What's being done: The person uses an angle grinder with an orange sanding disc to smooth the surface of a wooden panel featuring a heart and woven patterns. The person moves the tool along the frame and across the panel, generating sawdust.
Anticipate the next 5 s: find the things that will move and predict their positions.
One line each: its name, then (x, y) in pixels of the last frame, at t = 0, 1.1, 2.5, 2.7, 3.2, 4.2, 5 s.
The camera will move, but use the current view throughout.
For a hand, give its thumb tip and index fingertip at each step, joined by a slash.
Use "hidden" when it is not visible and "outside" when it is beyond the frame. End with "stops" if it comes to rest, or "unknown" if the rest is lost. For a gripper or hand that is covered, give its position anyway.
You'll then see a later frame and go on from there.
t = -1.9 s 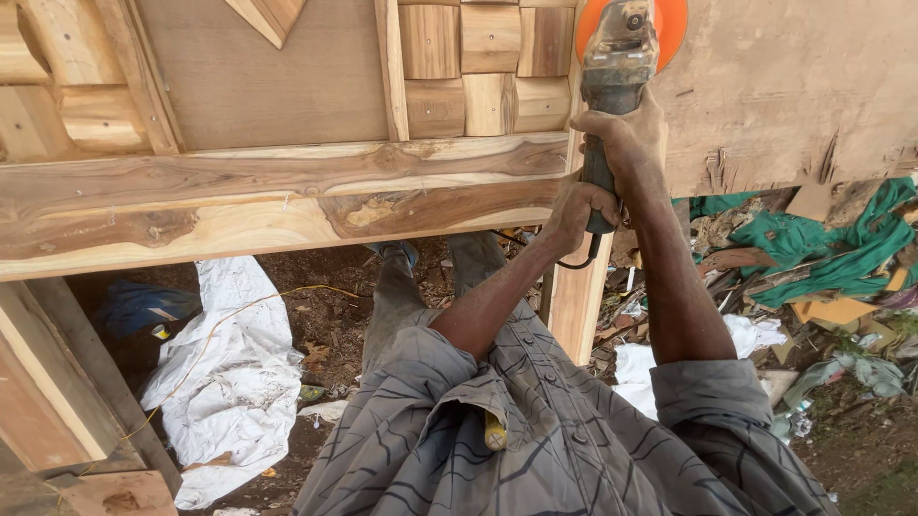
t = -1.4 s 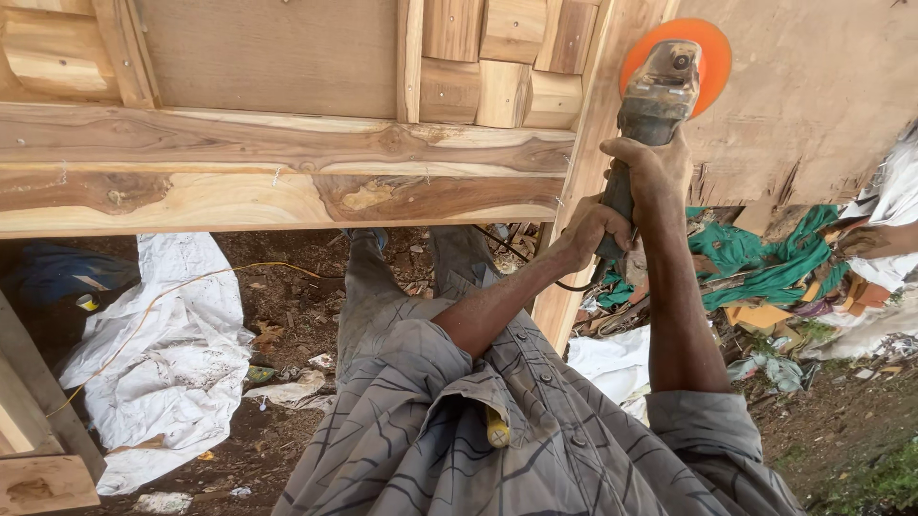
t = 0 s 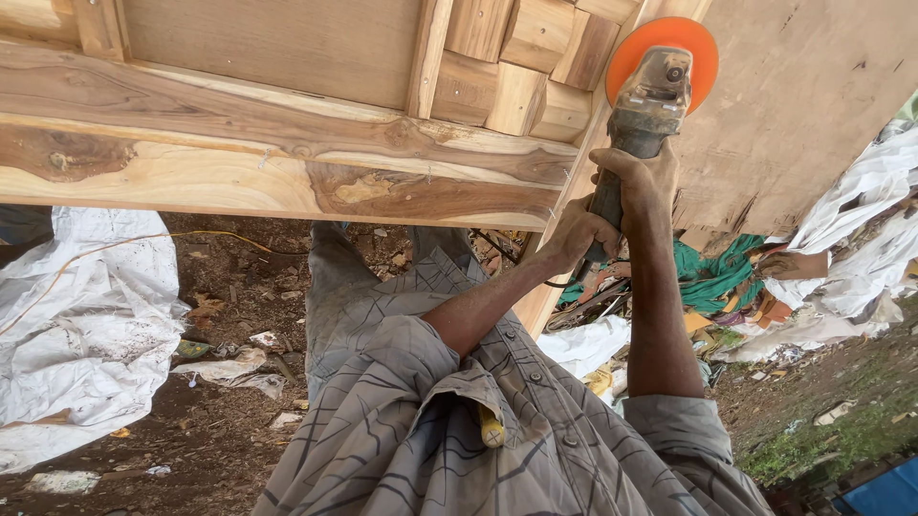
angle grinder with orange sanding disc: (643, 126) (648, 135) (648, 140) (641, 141) (648, 126) (638, 167) (588, 239)
left hand: (613, 248)/(614, 238) (622, 261)/(630, 244) (627, 263)/(634, 245) (626, 263)/(633, 247) (629, 258)/(633, 239) (604, 275)/(587, 239) (535, 319)/(526, 288)
right hand: (601, 158)/(624, 137) (600, 164)/(629, 139) (595, 167)/(624, 139) (593, 170)/(619, 145) (597, 166)/(624, 143) (608, 202)/(601, 181) (561, 257)/(549, 253)

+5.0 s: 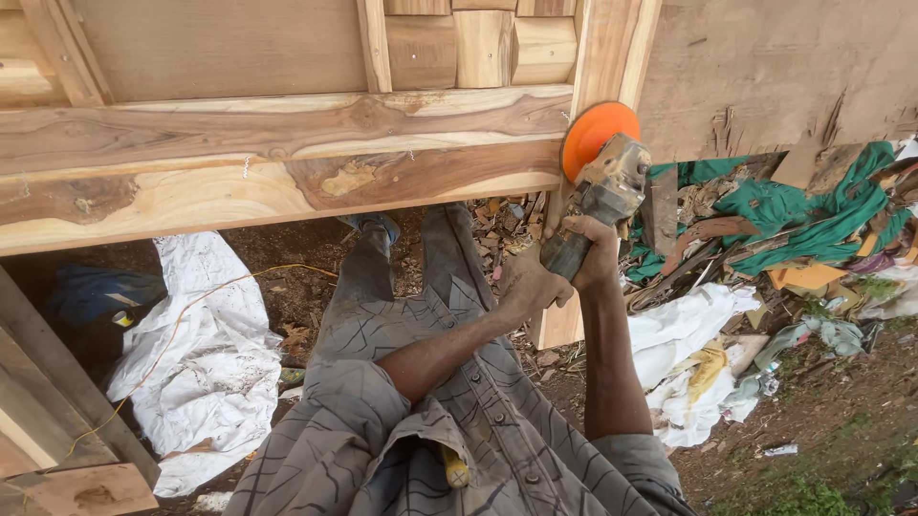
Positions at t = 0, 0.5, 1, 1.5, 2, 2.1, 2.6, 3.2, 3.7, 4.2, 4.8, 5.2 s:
angle grinder with orange sanding disc: (602, 196) outside outside outside (572, 243) (567, 278) (549, 140) (572, 257) (623, 19) outside outside (581, 211)
left hand: (560, 296)/(547, 266) (606, 67)/(595, 56) outside (593, 59)/(596, 71) (512, 314)/(509, 294) (499, 335)/(495, 317) (465, 208)/(470, 202) (499, 293)/(496, 277) (529, 100)/(530, 104) outside (513, 87)/(509, 98) (511, 273)/(505, 256)
right hand: (575, 222)/(562, 221) outside outside outside (547, 250)/(538, 243) (541, 279)/(533, 271) (522, 141)/(515, 141) (556, 248)/(547, 239) (600, 17)/(589, 24) outside outside (556, 212)/(549, 209)

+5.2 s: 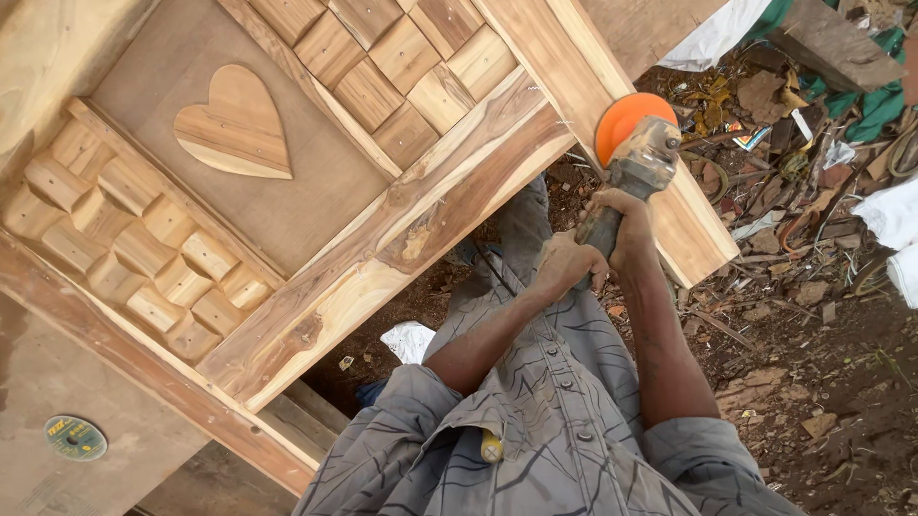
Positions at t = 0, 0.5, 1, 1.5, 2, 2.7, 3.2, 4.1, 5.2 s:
angle grinder with orange sanding disc: (633, 178) (638, 193) (425, 265) (334, 395) (508, 289) (399, 347) (346, 353) (273, 264) (156, 136)
left hand: (598, 271)/(590, 257) (610, 289)/(607, 278) (487, 324)/(482, 312) (416, 419)/(414, 403) (561, 351)/(549, 333) (461, 394)/(455, 375) (420, 389)/(414, 373) (356, 302)/(359, 298) (264, 192)/(268, 193)
right hand: (604, 195)/(600, 195) (617, 200)/(612, 193) (423, 304)/(426, 294) (348, 431)/(342, 384) (501, 329)/(502, 317) (396, 387)/(396, 366) (345, 390)/(348, 375) (270, 302)/(274, 285) (146, 181)/(160, 172)

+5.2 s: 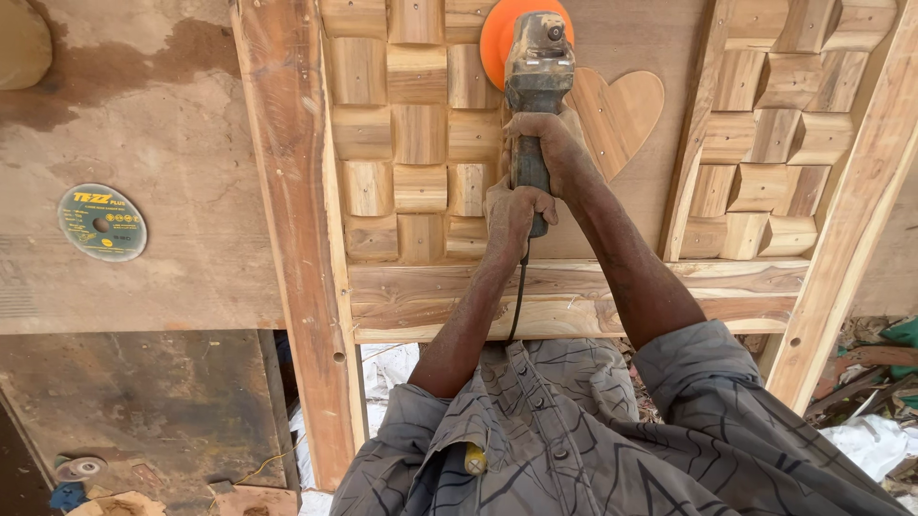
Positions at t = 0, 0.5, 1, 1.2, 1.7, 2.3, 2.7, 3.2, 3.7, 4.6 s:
angle grinder with orange sanding disc: (535, 95) (527, 88) (526, 164) (532, 220) (535, 337) (521, 325) (520, 283) (527, 237) (537, 167) (536, 353)
left hand: (545, 201)/(546, 204) (537, 187)/(544, 201) (541, 260)/(540, 258) (544, 307)/(544, 308) (547, 421)/(543, 398) (541, 412)/(540, 390) (540, 374)/(539, 370) (543, 324)/(538, 313) (545, 255)/(549, 266) (543, 426)/(541, 414)
right hand: (512, 129)/(515, 125) (511, 120)/(508, 105) (508, 201)/(510, 188) (512, 258)/(513, 244) (514, 371)/(516, 352) (502, 360)/(503, 347) (502, 324)/(502, 309) (510, 276)/(508, 262) (519, 206)/(517, 192) (517, 393)/(515, 374)

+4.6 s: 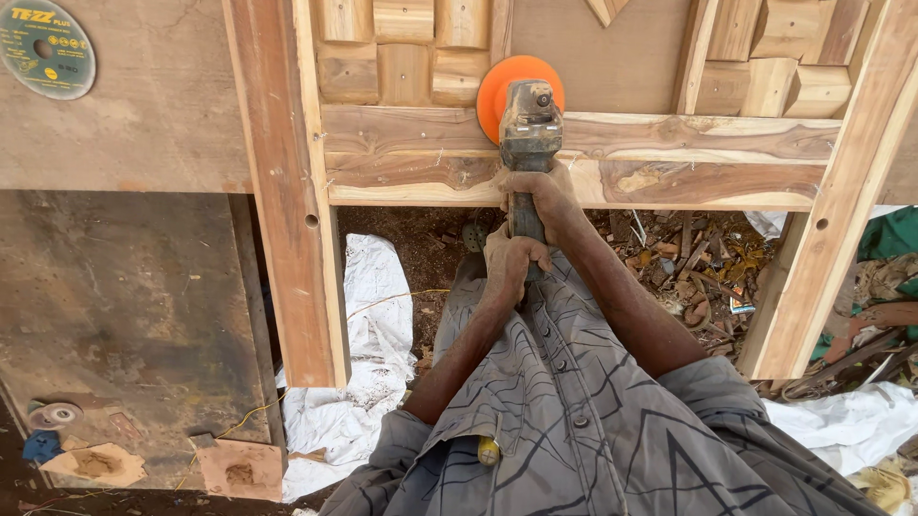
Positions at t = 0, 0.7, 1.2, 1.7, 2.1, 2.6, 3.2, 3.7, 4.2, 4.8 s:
angle grinder with orange sanding disc: (529, 152) (631, 191) (698, 140) (659, 48) outside outside outside outside (708, 13) (691, 157)
left hand: (539, 248)/(536, 238) (609, 275)/(604, 266) (676, 237)/(666, 225) (651, 162)/(648, 158) (699, 115)/(692, 107) (707, 37)/(698, 33) (712, 5)/(707, 7) (701, 13)/(698, 8) (677, 137)/(682, 143) (679, 257)/(669, 239)
right hand: (510, 183)/(507, 172) (606, 218)/(604, 212) (680, 163)/(675, 157) (656, 65)/(654, 58) (715, 7)/(706, 5) outside outside outside (707, 22)/(695, 21) (678, 173)/(672, 167)

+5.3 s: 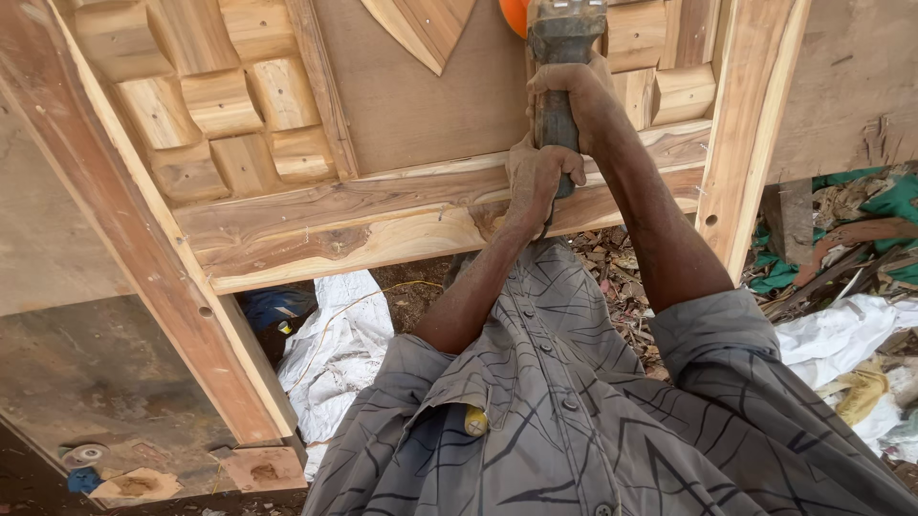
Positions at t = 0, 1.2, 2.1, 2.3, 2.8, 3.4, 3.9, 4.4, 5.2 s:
angle grinder with orange sanding disc: (562, 46) (442, 238) (401, 254) (348, 278) (535, 239) (452, 134) (454, 137) (453, 131) (555, 129)
left hand: (571, 162)/(568, 164) (483, 315)/(478, 297) (455, 326)/(451, 302) (418, 340)/(412, 317) (549, 322)/(540, 298) (569, 165)/(560, 150) (567, 146)/(546, 125) (569, 141)/(547, 120) (631, 227)/(588, 190)
right hand: (539, 83)/(535, 78) (429, 285)/(433, 253) (389, 301)/(393, 268) (347, 319)/(347, 276) (508, 276)/(509, 259) (469, 172)/(459, 123) (483, 166)/(473, 125) (479, 162)/(467, 125) (543, 186)/(540, 161)

